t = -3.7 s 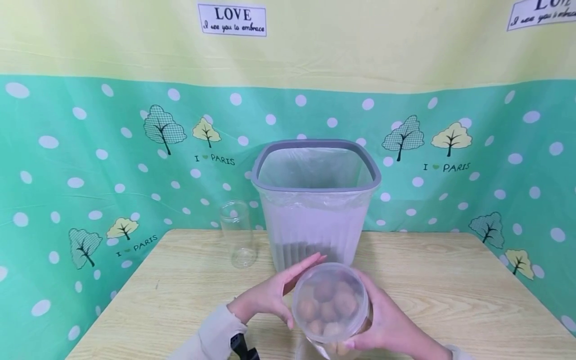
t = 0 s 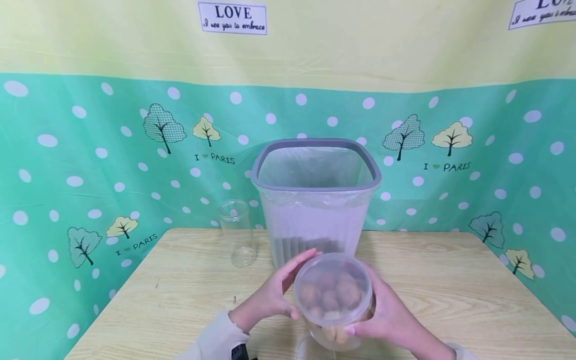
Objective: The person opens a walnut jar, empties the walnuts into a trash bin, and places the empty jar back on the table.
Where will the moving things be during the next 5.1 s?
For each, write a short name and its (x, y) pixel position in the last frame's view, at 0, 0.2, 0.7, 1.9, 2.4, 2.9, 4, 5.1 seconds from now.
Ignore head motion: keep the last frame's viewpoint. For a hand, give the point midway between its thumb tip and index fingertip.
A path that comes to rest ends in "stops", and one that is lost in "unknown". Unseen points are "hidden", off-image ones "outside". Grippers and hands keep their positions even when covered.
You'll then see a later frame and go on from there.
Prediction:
clear plastic jar: (335, 304) (332, 313) (328, 320) (332, 299) (331, 295) (330, 294) (325, 327) (328, 308)
large translucent round jar lid: (333, 289) (329, 298) (325, 306) (330, 284) (328, 282) (329, 283) (323, 321) (324, 298)
bunch of walnuts: (331, 297) (328, 305) (323, 314) (328, 291) (327, 288) (328, 287) (324, 327) (325, 302)
left hand: (302, 282) (299, 282) (300, 289) (308, 281) (308, 280) (306, 283) (300, 318) (308, 297)
right hand: (342, 296) (341, 301) (338, 309) (337, 294) (334, 291) (334, 290) (331, 321) (331, 305)

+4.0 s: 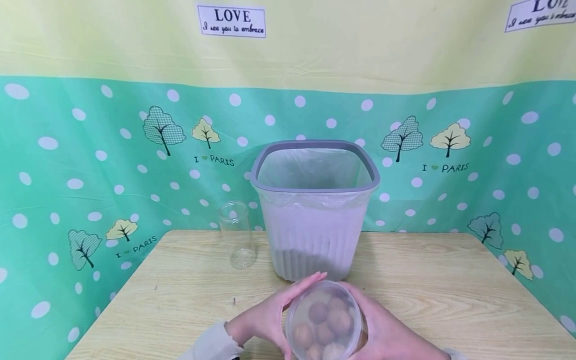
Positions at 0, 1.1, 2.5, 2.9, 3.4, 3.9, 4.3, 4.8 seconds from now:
clear plastic jar: (325, 328) (328, 309) (349, 305) (356, 305) (360, 302) (365, 296) (377, 286) (397, 269)
large translucent round jar lid: (323, 322) (324, 299) (280, 288) (268, 299) (257, 305) stops
bunch of walnuts: (324, 328) (325, 303) (347, 303) (353, 302) (359, 298) (363, 292) (374, 283) (393, 265)
left hand: (300, 320) (308, 298) (268, 290) (256, 299) (245, 306) (247, 311) (246, 306) (245, 279)
right hand: (331, 322) (331, 307) (351, 305) (358, 303) (364, 300) (369, 294) (382, 285) (401, 267)

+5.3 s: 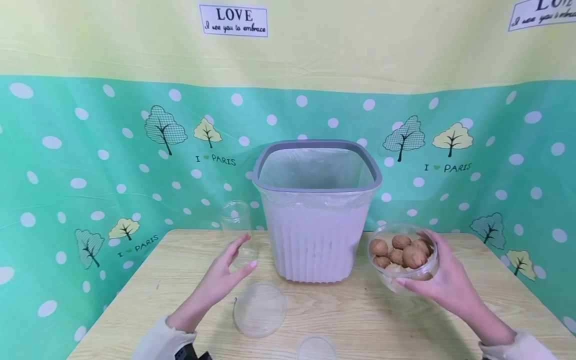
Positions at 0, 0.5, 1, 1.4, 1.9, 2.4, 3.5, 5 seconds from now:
clear plastic jar: (403, 257) (407, 243) (413, 227) (413, 220) (412, 213) (415, 201) (418, 148) (387, 135)
bunch of walnuts: (400, 253) (405, 240) (409, 225) (410, 219) (409, 214) (413, 200) (416, 149) (384, 138)
left hand: (248, 249) (245, 212) (253, 185) (259, 170) (267, 164) (266, 167) stops
right hand: (408, 255) (414, 241) (417, 226) (419, 218) (419, 213) (421, 199) (424, 147) (388, 140)

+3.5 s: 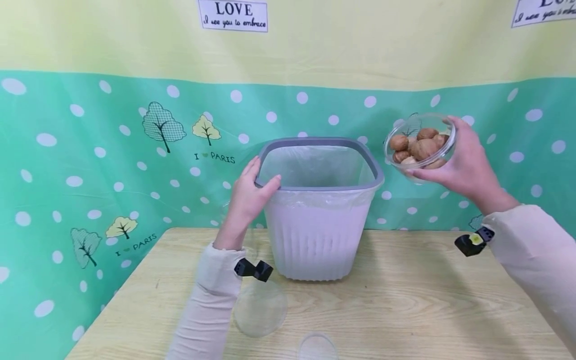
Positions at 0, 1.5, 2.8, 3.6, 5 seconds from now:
clear plastic jar: (420, 146) (389, 133) (381, 129) stops
bunch of walnuts: (419, 147) (386, 136) (377, 133) (375, 135) (375, 138)
right hand: (427, 145) (390, 138) (386, 131) (381, 133) (380, 133)

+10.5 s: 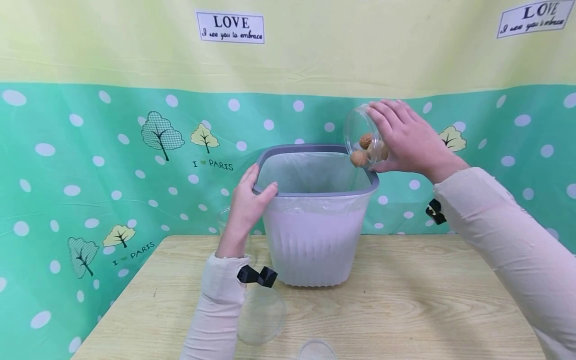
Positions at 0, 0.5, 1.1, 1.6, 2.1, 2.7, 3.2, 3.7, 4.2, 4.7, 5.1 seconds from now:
clear plastic jar: (369, 136) (369, 136) (369, 136) (369, 136) (369, 136) (364, 136) (368, 135) (367, 136) (365, 137) (356, 139) (359, 138)

